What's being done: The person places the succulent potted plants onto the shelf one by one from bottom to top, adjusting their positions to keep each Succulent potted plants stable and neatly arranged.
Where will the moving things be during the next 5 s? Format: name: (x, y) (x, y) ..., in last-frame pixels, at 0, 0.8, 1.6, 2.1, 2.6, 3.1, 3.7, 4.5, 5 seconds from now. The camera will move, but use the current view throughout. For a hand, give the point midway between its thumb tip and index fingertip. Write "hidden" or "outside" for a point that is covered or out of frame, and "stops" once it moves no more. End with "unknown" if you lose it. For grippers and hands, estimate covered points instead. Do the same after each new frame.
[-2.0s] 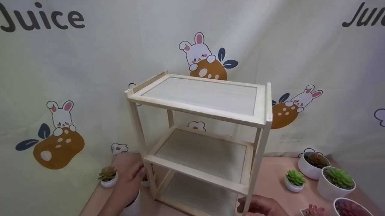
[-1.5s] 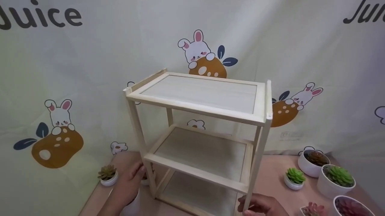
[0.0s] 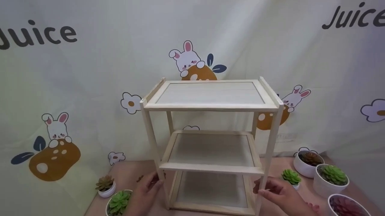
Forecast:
three-tier wooden shelf: (212, 146) (222, 141) (227, 136) stops
left hand: (161, 176) (176, 175) (180, 169) stops
right hand: (254, 187) (264, 176) (266, 169) (267, 169) (266, 170) (266, 169) (266, 169) (282, 176) (300, 184)

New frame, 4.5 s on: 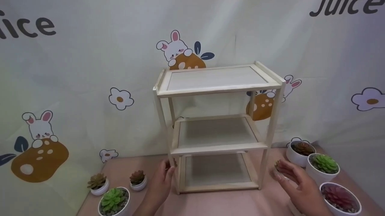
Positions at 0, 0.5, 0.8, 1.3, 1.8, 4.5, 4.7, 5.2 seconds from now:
pink succulent in small square white pot: (301, 201) (301, 201) (301, 201) (301, 201) (301, 201) (291, 203) (288, 201) (273, 197)
right hand: (274, 167) (291, 174) (295, 181) (294, 191) (294, 199) (291, 206) (288, 203) (278, 196)

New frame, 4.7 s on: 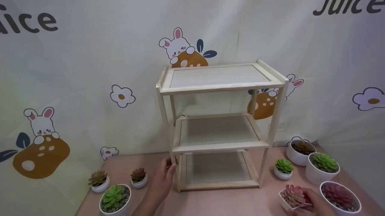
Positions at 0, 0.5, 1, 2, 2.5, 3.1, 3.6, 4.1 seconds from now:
pink succulent in small square white pot: (292, 198) (281, 192) (272, 186) (251, 176) (237, 174) (220, 175) (209, 175) (202, 174)
right hand: (289, 201) (278, 195) (270, 190) (249, 180) (235, 178) (219, 178) (209, 179) (201, 179)

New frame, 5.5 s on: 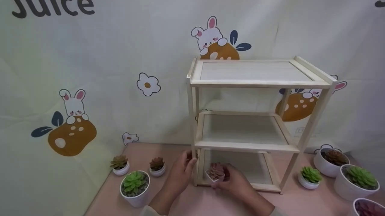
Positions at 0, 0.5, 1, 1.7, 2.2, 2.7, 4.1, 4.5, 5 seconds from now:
pink succulent in small square white pot: (215, 173) (214, 172) (213, 171) (209, 170) stops
right hand: (213, 178) (211, 177) (210, 176) (211, 178) (212, 179) (213, 179) (219, 181) (229, 182) (245, 184)

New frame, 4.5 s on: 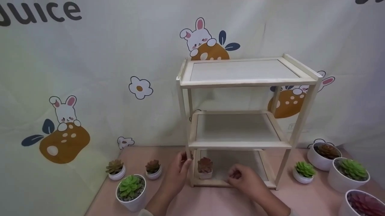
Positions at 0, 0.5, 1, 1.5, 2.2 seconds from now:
right hand: (225, 181) (241, 182) (266, 183) (286, 187) (312, 188)

